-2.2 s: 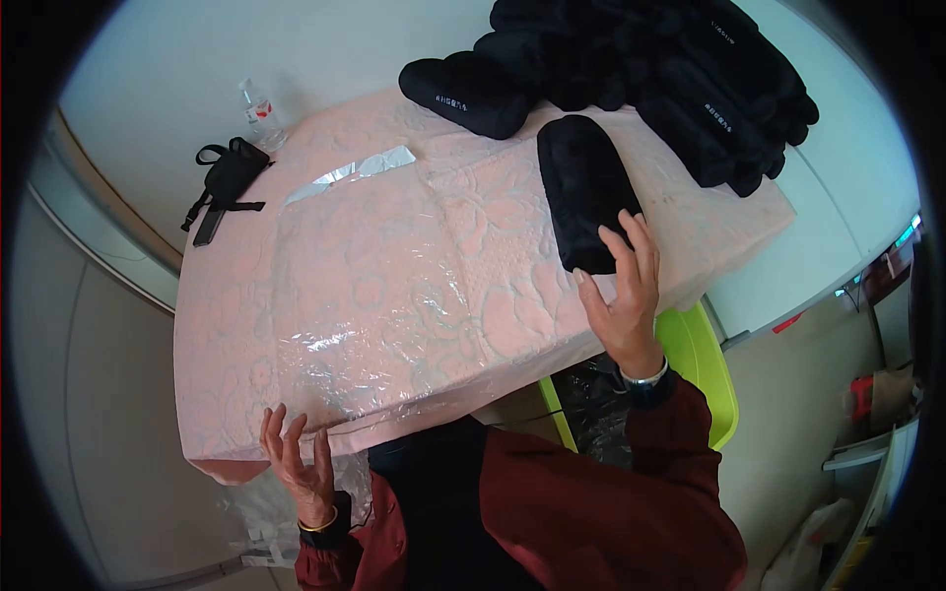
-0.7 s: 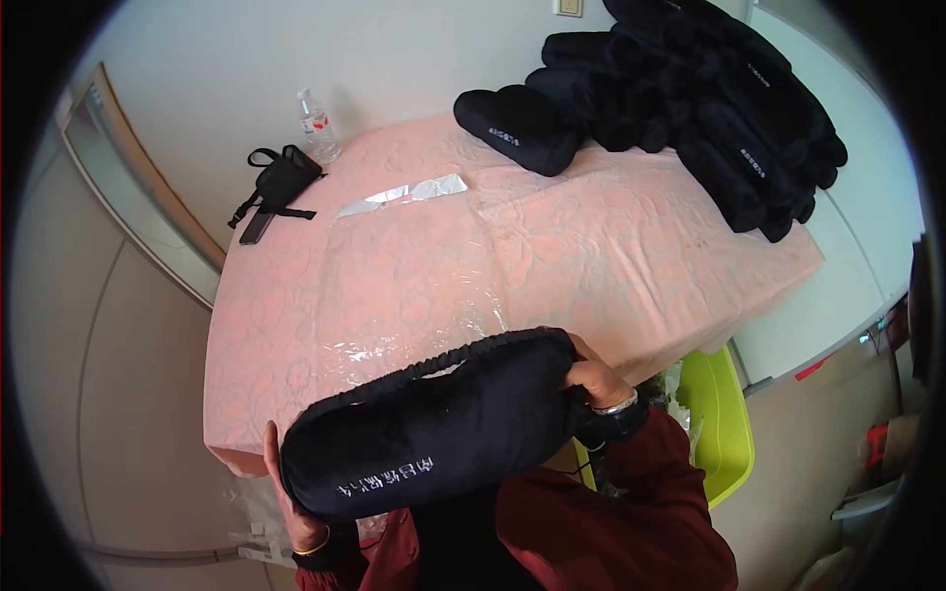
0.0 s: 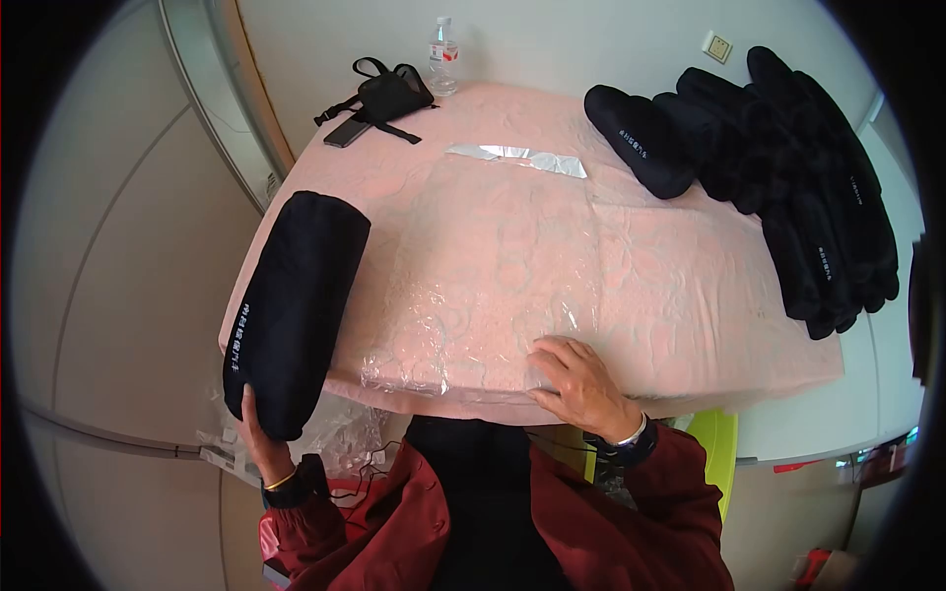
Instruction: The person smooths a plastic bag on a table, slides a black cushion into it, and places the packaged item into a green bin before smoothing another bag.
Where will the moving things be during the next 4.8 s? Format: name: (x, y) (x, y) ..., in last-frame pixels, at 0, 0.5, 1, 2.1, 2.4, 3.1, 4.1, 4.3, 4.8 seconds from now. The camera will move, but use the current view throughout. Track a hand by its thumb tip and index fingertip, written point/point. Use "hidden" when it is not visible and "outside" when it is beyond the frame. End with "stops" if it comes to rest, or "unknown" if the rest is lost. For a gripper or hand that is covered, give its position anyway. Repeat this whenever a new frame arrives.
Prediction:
black cushion with white lettering: (296, 313) (293, 318) (394, 405) (426, 360) (515, 309) (585, 336) (576, 320) (561, 313) (599, 325)
clear plastic bag with white handle strip: (491, 273) (487, 279) (497, 266) (496, 295) (510, 310) (553, 329) (535, 302) (524, 289) (554, 304)
left hand: (244, 391)/(243, 369) (255, 408)/(263, 382) (260, 457)/(276, 428) (314, 422)/(318, 383) (404, 386)/(401, 343) (478, 359)/(488, 319) (455, 326)/(464, 296) (412, 312)/(427, 288) (592, 390)/(622, 306)
right hand: (537, 393)/(533, 357) (540, 377)/(538, 371) (532, 343)/(538, 343) (463, 371)/(472, 368) (423, 423)/(429, 414) (532, 387)/(552, 305) (597, 314)/(628, 267) (588, 309)/(611, 276) (579, 314)/(610, 273)

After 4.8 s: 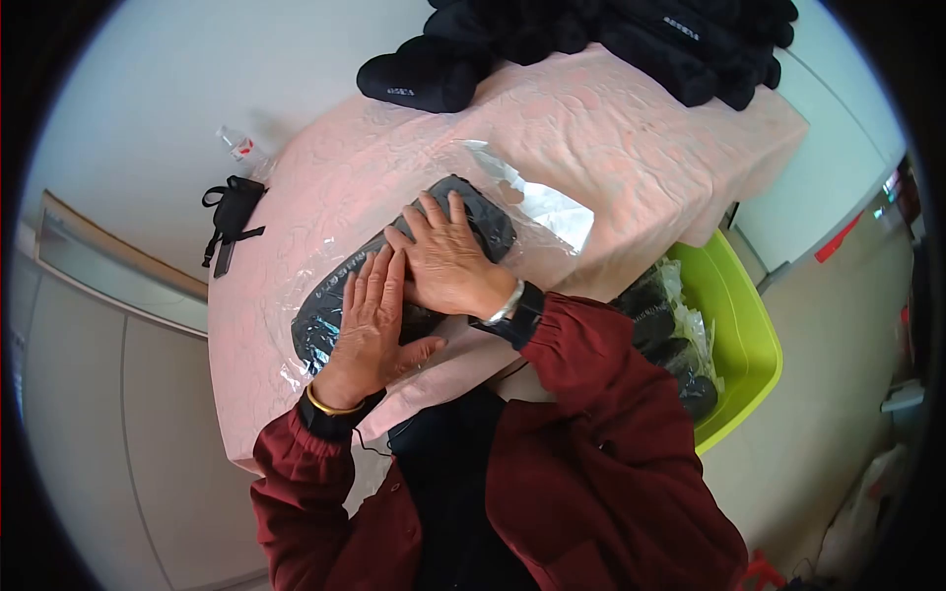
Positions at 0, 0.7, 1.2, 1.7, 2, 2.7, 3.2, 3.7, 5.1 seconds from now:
black cushion with white lettering: (402, 278) (395, 281) (395, 286) (458, 277) (508, 282) (640, 346) (519, 349) (636, 277) hidden
clear plastic bag with white handle strip: (417, 273) (404, 279) (404, 283) (468, 270) (515, 274) (648, 338) (519, 349) (644, 270) hidden
left hand: (426, 338)/(383, 255) (368, 384)/(317, 299) (358, 382)/(314, 325) (402, 390)/(385, 357) (435, 412)/(441, 390) (439, 358)/(433, 305) (420, 377)/(409, 305) (414, 372)/(401, 305) (409, 380)/(401, 305)
right hand: (390, 280)/(396, 226) (463, 279)/(458, 207) (459, 287)/(450, 239) (493, 353)/(499, 319) (539, 341)/(524, 305) (645, 351)/(645, 346) (527, 299)/(543, 274) (615, 247)/(619, 241) unknown

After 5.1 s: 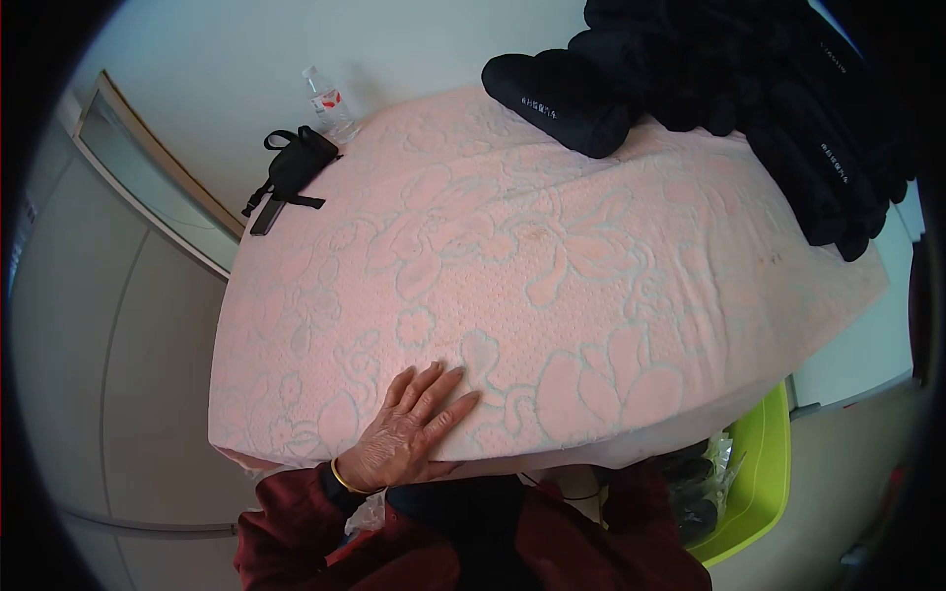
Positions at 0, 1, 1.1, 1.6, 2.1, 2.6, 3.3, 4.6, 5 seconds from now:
clear plastic bag with white handle strip: hidden hidden hidden hidden (316, 470) (314, 468) (229, 493) (321, 431) (311, 435)
left hand: (453, 469)/(477, 393) (424, 489)/(401, 466) (380, 511)/(362, 490) (326, 472)/(328, 469) (362, 475)/(360, 476) (361, 479)/(362, 478) (203, 486)/(200, 486) (349, 500)/(336, 468) (364, 493)/(350, 459)

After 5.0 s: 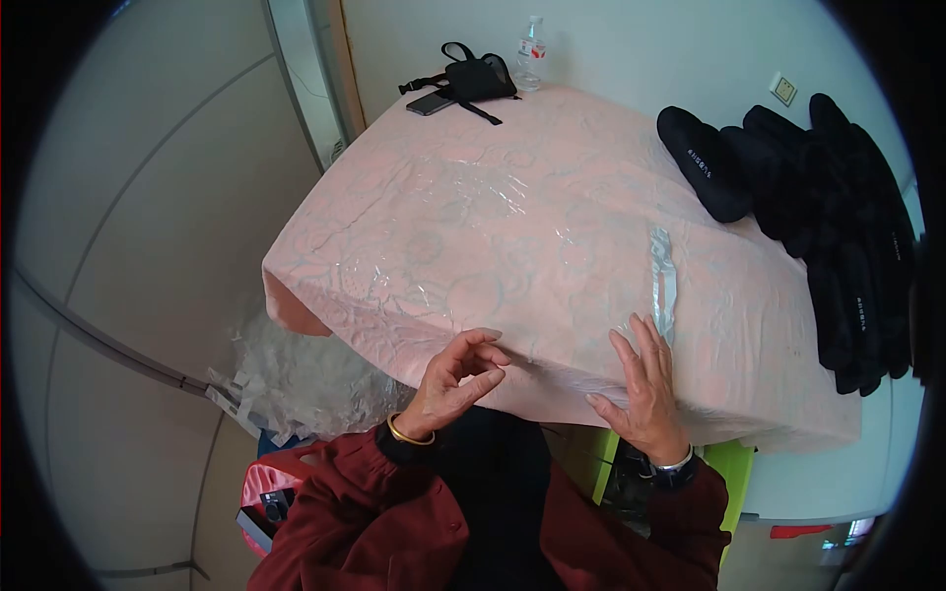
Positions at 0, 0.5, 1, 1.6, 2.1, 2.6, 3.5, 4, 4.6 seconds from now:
left hand: (492, 375)/(493, 335) (612, 402)/(625, 357) (439, 334)/(432, 261) (400, 337)/(379, 268) (603, 405)/(605, 325) (432, 299)/(404, 235) unknown
right hand: (613, 385)/(628, 331) (602, 356)/(618, 309) (606, 372)/(632, 312) (610, 412)/(643, 350) (583, 393)/(617, 319) (606, 389)/(645, 311) (612, 404)/(648, 325) stops

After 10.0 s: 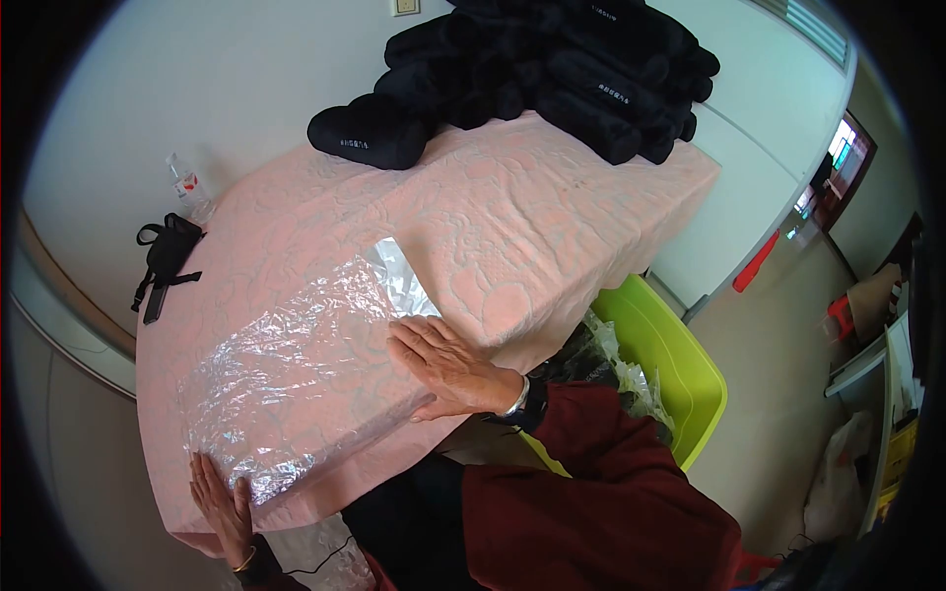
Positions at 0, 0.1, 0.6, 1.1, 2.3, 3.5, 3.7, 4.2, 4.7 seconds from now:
clear plastic bag with white handle strip: (310, 374) (310, 374) (310, 374) (310, 374) (310, 374) (321, 385) (334, 395) (292, 366) (240, 327)
left hand: (238, 477)/(202, 456) (239, 477)/(202, 455) (242, 479)/(198, 456) (375, 435)/(323, 382) (372, 401)/(320, 339) (228, 397)/(218, 350) (229, 393)/(224, 354) (179, 382)/(163, 375) (148, 396)/(142, 393)
right hand: (415, 417)/(393, 339) (415, 417)/(394, 339) (389, 391)/(371, 319) (387, 393)/(365, 324) (360, 369)/(345, 304) (385, 309)/(378, 262) (394, 303)/(390, 270) (374, 255)/(376, 253) (375, 252)/(379, 244)

